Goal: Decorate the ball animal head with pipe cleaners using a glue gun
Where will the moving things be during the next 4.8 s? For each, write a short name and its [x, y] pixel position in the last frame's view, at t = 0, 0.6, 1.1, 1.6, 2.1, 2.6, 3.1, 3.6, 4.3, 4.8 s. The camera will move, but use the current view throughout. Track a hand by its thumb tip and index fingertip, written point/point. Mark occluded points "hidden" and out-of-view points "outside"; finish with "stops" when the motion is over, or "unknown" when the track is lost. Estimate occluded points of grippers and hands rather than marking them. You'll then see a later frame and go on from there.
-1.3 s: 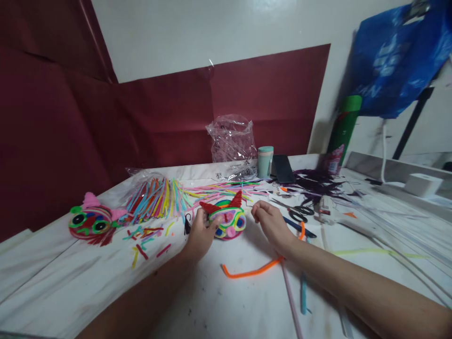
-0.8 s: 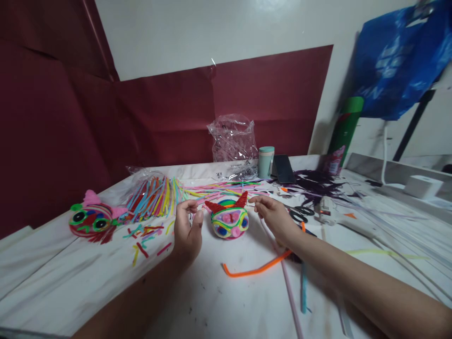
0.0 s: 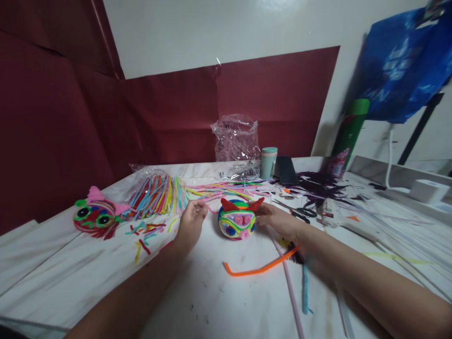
multicolored ball animal head with red ears: [237, 218] [231, 219] [231, 218] [230, 218] [231, 217] [234, 220] [230, 211] stops
left hand: [206, 208]/[205, 207] [224, 218]/[219, 208] [218, 213]/[219, 209] [225, 219]/[221, 208] [227, 224]/[221, 206] [235, 232]/[224, 206] [225, 221]/[215, 204] [228, 229]/[214, 204] stops
right hand: [256, 224]/[244, 211] [240, 235]/[235, 208] [239, 233]/[236, 212] [238, 234]/[236, 214] [238, 231]/[236, 213] [241, 215]/[238, 213] [248, 204]/[240, 208] [240, 225]/[238, 209] [255, 217]/[252, 219] [253, 210]/[250, 208]

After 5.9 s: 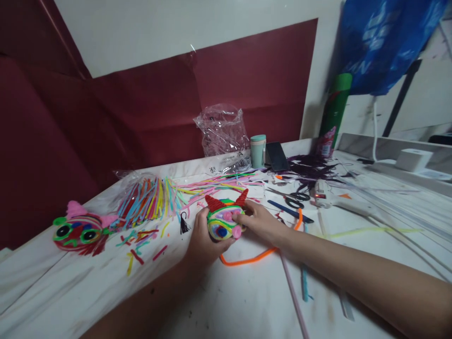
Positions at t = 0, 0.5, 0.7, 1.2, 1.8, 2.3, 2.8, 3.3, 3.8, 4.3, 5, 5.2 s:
left hand: [233, 237]/[212, 208] [234, 236]/[212, 207] [236, 237]/[214, 208] [236, 238]/[215, 209] [220, 225]/[204, 204] [219, 224]/[208, 204] [220, 224]/[208, 204] [223, 227]/[208, 204] [230, 237]/[211, 206] [220, 227]/[207, 203] [224, 233]/[206, 199] [224, 233]/[205, 200]
right hand: [232, 215]/[233, 210] [231, 213]/[232, 208] [230, 215]/[231, 207] [228, 216]/[232, 208] [242, 199]/[246, 210] [232, 218]/[232, 205] [263, 180]/[277, 199] [247, 186]/[249, 189] [230, 210]/[230, 210] [250, 206]/[250, 208] [238, 223]/[226, 195] [237, 225]/[227, 191]

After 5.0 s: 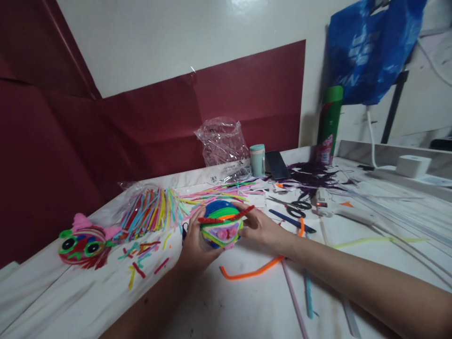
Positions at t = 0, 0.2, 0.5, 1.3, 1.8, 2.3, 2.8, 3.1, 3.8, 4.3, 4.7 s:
multicolored ball animal head with red ears: [222, 224] [221, 224] [222, 226] [225, 232] [223, 235] [226, 230] [219, 229] [219, 227] [218, 232] [223, 233] [222, 232]
left hand: [225, 244]/[206, 210] [225, 245]/[206, 210] [226, 245]/[207, 211] [231, 250]/[218, 221] [223, 238]/[211, 214] [229, 252]/[216, 215] [219, 240]/[211, 216] [216, 236]/[212, 215] [224, 249]/[207, 217] [226, 257]/[212, 220] [229, 251]/[215, 219]
right hand: [238, 234]/[226, 206] [238, 236]/[227, 202] [237, 231]/[228, 205] [233, 230]/[227, 216] [230, 237]/[227, 221] [234, 218]/[231, 224] [231, 223]/[230, 228] [230, 226]/[229, 228] [230, 229]/[225, 227] [231, 225]/[228, 229] [230, 231]/[228, 226]

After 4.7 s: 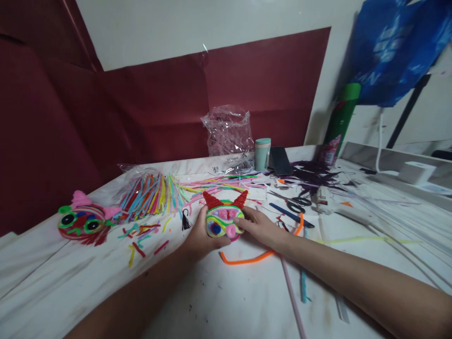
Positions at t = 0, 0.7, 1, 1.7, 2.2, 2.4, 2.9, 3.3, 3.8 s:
multicolored ball animal head with red ears: [225, 219] [221, 220] [221, 219] [222, 220] [216, 214] [216, 213] [218, 216] [224, 220] [223, 222]
left hand: [231, 238]/[218, 207] [225, 226]/[213, 205] [227, 228]/[215, 205] [229, 228]/[216, 206] [217, 219]/[211, 203] [214, 219]/[210, 206] [223, 223]/[211, 204] [231, 232]/[217, 207] [225, 223]/[215, 206]
right hand: [233, 220]/[230, 215] [240, 208]/[231, 215] [235, 218]/[232, 217] [234, 218]/[234, 218] [236, 209]/[234, 218] [238, 207]/[244, 221] [234, 215]/[232, 210] [233, 220]/[229, 212] [232, 223]/[230, 212]

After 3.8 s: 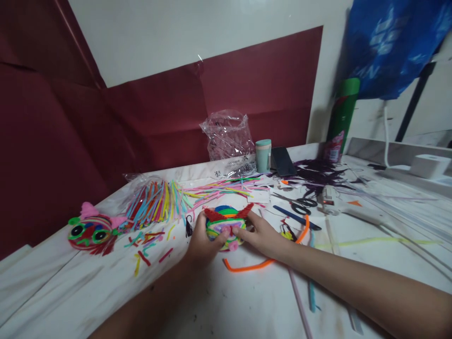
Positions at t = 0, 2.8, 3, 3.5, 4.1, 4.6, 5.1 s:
multicolored ball animal head with red ears: [225, 228] [223, 222] [225, 222] [227, 227] [228, 227] [218, 217] [215, 213]
left hand: [227, 229]/[216, 211] [229, 240]/[217, 212] [230, 243]/[216, 212] [232, 249]/[220, 216] [232, 250]/[220, 215] [224, 233]/[207, 208] [217, 228]/[220, 226]
right hand: [233, 228]/[232, 217] [260, 204]/[268, 230] [241, 209]/[245, 213] [234, 222]/[229, 214] [236, 219]/[232, 215] [239, 212]/[243, 216] [233, 224]/[240, 227]

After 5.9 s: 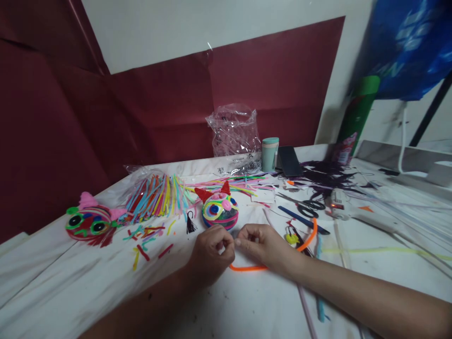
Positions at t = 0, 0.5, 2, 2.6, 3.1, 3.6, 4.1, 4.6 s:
orange pipe cleaner: [263, 268] [263, 268] [278, 235] [280, 227] [265, 218] [247, 203] [227, 209] [263, 179]
left hand: [226, 245]/[230, 252] [203, 214]/[204, 225] [232, 250]/[233, 253] [230, 247]/[228, 253] [225, 238]/[227, 242] [180, 210]/[184, 216] [149, 219]/[149, 230] [134, 207]/[132, 214]
right hand: [233, 241]/[242, 249] [260, 195]/[264, 207] [243, 247]/[243, 256] [245, 249]/[245, 254] [270, 211]/[273, 219] [301, 196]/[303, 194] [293, 199]/[295, 203] [311, 181]/[311, 189]

